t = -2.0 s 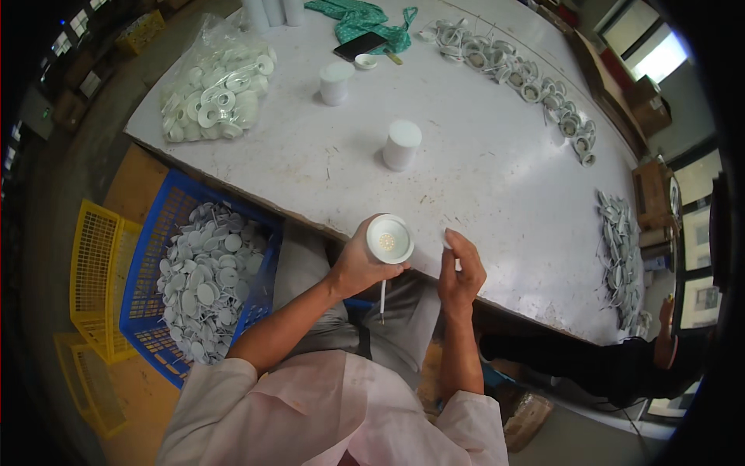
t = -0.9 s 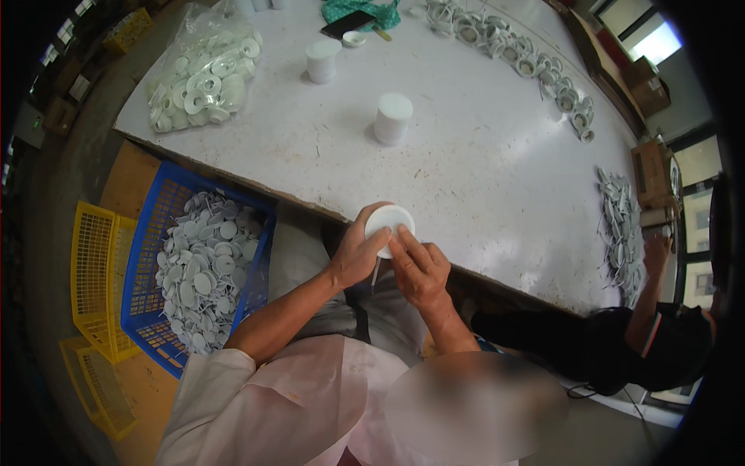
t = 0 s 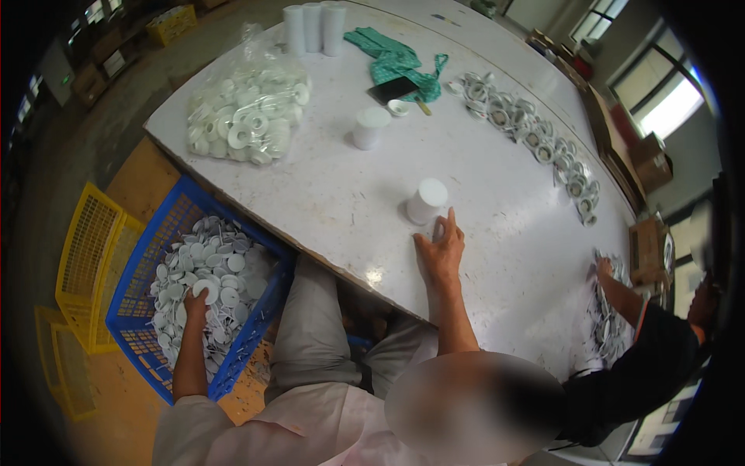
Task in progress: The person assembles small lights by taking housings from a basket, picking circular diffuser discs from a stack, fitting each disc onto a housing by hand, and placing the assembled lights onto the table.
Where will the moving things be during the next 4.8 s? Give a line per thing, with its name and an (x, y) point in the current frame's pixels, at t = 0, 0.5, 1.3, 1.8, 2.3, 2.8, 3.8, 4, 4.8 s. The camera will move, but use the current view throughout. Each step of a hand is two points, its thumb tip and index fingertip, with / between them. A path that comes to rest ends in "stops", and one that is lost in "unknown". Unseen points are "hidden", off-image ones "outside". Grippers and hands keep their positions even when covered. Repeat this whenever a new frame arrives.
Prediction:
white round light housing with wire: (205, 291) (173, 318) hidden hidden hidden hidden hidden hidden hidden
white diffuser disc: (205, 291) (173, 318) hidden hidden hidden hidden hidden hidden hidden
left hand: (205, 291)/(199, 286) (178, 320)/(175, 317) (247, 316)/(243, 307) (275, 310)/(273, 297) (324, 312)/(328, 310) (344, 327)/(345, 320) (346, 333)/(347, 326) unknown
right hand: (420, 240)/(452, 211) (412, 224)/(445, 196) (437, 188)/(441, 196) (450, 203)/(450, 205) (484, 292)/(488, 287) (481, 300)/(485, 297) stops

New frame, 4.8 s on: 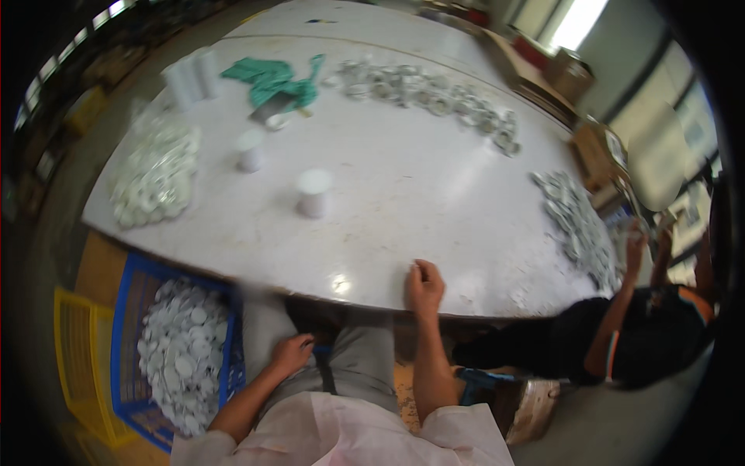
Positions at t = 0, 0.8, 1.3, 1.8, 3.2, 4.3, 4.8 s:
white round light housing with wire: hidden hidden hidden hidden (460, 221) (278, 314) (285, 317)
left hand: (312, 346)/(312, 339) (321, 356)/(318, 347) (336, 365)/(341, 356) (346, 373)/(352, 363) (330, 351)/(333, 343) (288, 335)/(275, 297) (300, 338)/(282, 300)
right hand: (415, 269)/(416, 264) (415, 263)/(416, 257) (411, 282)/(413, 276) (410, 280)/(411, 276) (444, 220)/(474, 217) (332, 179)/(341, 191) (343, 180)/(342, 193)

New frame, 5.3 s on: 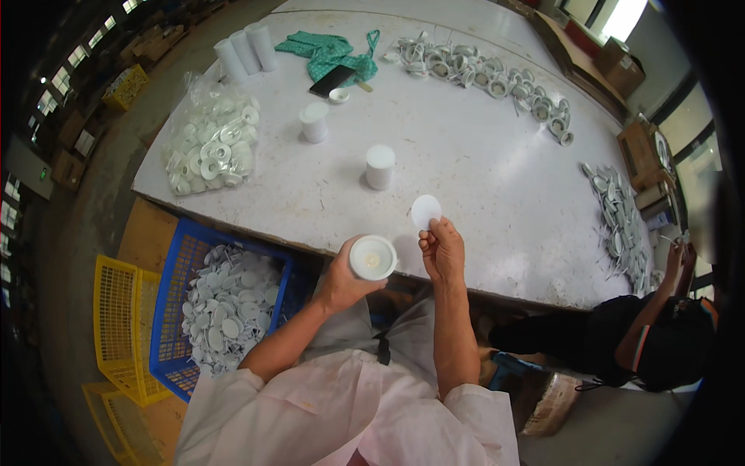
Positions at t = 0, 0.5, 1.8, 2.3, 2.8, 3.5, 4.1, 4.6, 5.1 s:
white round light housing with wire: (372, 257) (385, 256) (385, 263) (320, 262) (214, 316) hidden hidden hidden hidden
white diffuser disc: (426, 212) (427, 243) (385, 262) (321, 261) (214, 316) hidden hidden hidden hidden
white round light housing with wire: hidden hidden hidden (537, 214) (543, 215) (376, 253) (321, 266) (327, 271) (358, 262)
white diffuser disc: (380, 156) (380, 156) (380, 156) (380, 156) (380, 156) (380, 156) (381, 159) (393, 162) (428, 203)
left hand: (381, 282)/(367, 239) (394, 281)/(382, 236) (381, 267)/(383, 243) (327, 272)/(315, 249) (207, 314)/(204, 312) (376, 282)/(365, 241) (346, 283)/(329, 256) (351, 289)/(334, 259) (372, 283)/(361, 248)
right hand: (435, 219)/(430, 219) (437, 248)/(431, 250) (400, 286)/(391, 268) (443, 266)/(452, 247) (531, 209)/(557, 217) (367, 276)/(394, 235) (393, 157)/(402, 168) (409, 159)/(407, 167) (437, 212)/(432, 209)

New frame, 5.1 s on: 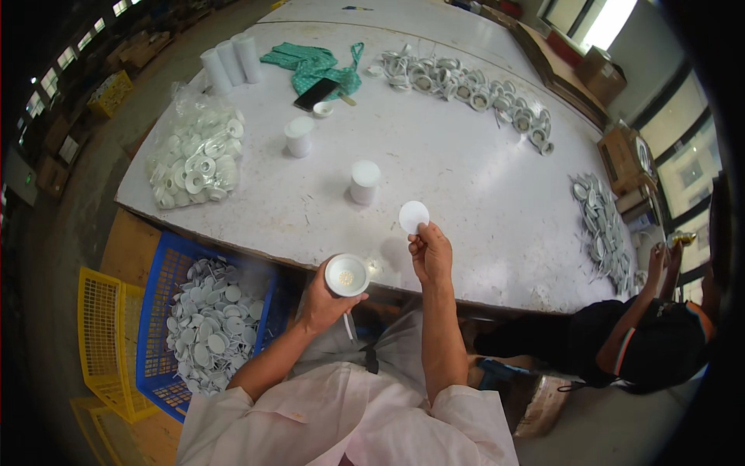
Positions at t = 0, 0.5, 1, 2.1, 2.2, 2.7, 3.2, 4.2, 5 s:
white round light housing with wire: (347, 276) (387, 269) (385, 273) (366, 280) (366, 281) (370, 282) (217, 314) hidden hidden
white diffuser disc: (413, 217) (400, 269) (384, 272) (367, 278) (367, 280) (369, 282) (217, 315) hidden hidden
white round light housing with wire: hidden hidden hidden hidden hidden (539, 242) (547, 245) (337, 273) (307, 293)
left hand: (360, 295)/(347, 262) (394, 291)/(384, 248) (382, 274)/(381, 249) (365, 281)/(366, 258) (369, 283)/(368, 259) (373, 289)/(370, 264) (217, 319)/(207, 307) (363, 298)/(358, 252) (337, 317)/(330, 281)
right hand: (422, 224)/(416, 222) (414, 283)/(413, 267) (389, 299)/(388, 278) (383, 283)/(389, 272) (381, 280)/(388, 280) (390, 282)/(397, 287) (536, 243)/(558, 248) (362, 297)/(363, 252) (384, 169)/(389, 185)

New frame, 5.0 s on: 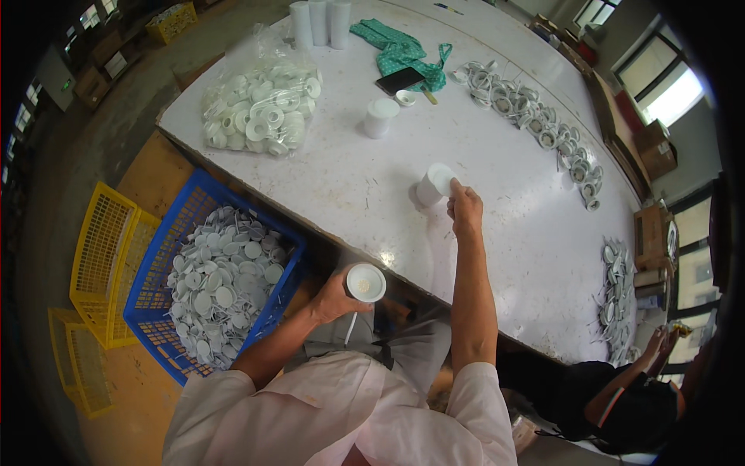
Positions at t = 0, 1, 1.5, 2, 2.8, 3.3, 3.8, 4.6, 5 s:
white round light housing with wire: (365, 283) (424, 285) (426, 288) (425, 290) (277, 265) (199, 274) hidden hidden hidden
white diffuser disc: (442, 179) (415, 282) (409, 280) (408, 282) (265, 263) (194, 272) hidden hidden hidden
white round light housing with wire: hidden hidden hidden hidden (549, 260) (525, 261) (505, 253) (359, 253) (356, 264)
left hand: (372, 309)/(373, 272) (407, 302)/(410, 259) (409, 286)/(413, 262) (404, 280)/(412, 263) (268, 257)/(266, 250) (202, 270)/(200, 267) (235, 264)/(237, 259) (369, 271)/(359, 241) (365, 282)/(356, 254)
right hand: (454, 178)/(454, 195) (426, 302)/(427, 281) (411, 304)/(418, 283) (413, 302)/(416, 288) (539, 284)/(550, 283) (521, 281)/(517, 281) (486, 281)/(489, 274) (453, 199)/(455, 212) (449, 178)/(451, 192)

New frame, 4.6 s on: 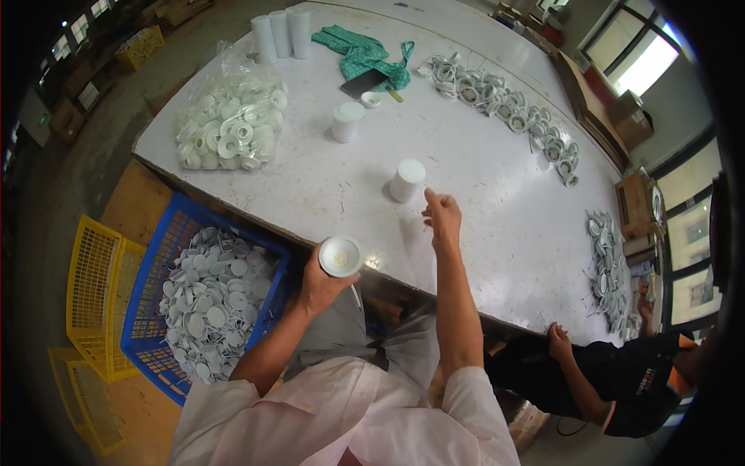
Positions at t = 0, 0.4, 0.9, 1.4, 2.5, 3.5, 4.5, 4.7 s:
white round light housing with wire: (340, 257) (339, 268) (355, 267) (385, 263) (395, 273) (191, 293) hidden hidden
white diffuser disc: (411, 171) (411, 172) (436, 199) (430, 262) (400, 273) (191, 293) hidden hidden
white diffuser disc: hidden hidden (412, 172) (412, 172) (412, 172) (412, 173) (416, 244) (409, 265)
left hand: (351, 274)/(338, 246) (350, 285)/(337, 259) (365, 285)/(354, 255) (396, 287)/(385, 247) (392, 268)/(398, 254) (188, 295)/(186, 291) (374, 268)/(376, 261) (396, 271)/(395, 272)
right hand: (426, 193)/(430, 205) (421, 173)/(424, 187) (441, 207)/(438, 209) (431, 271)/(431, 258) (402, 295)/(400, 282) (423, 173)/(425, 183) (418, 250)/(419, 248) (410, 270)/(409, 272)

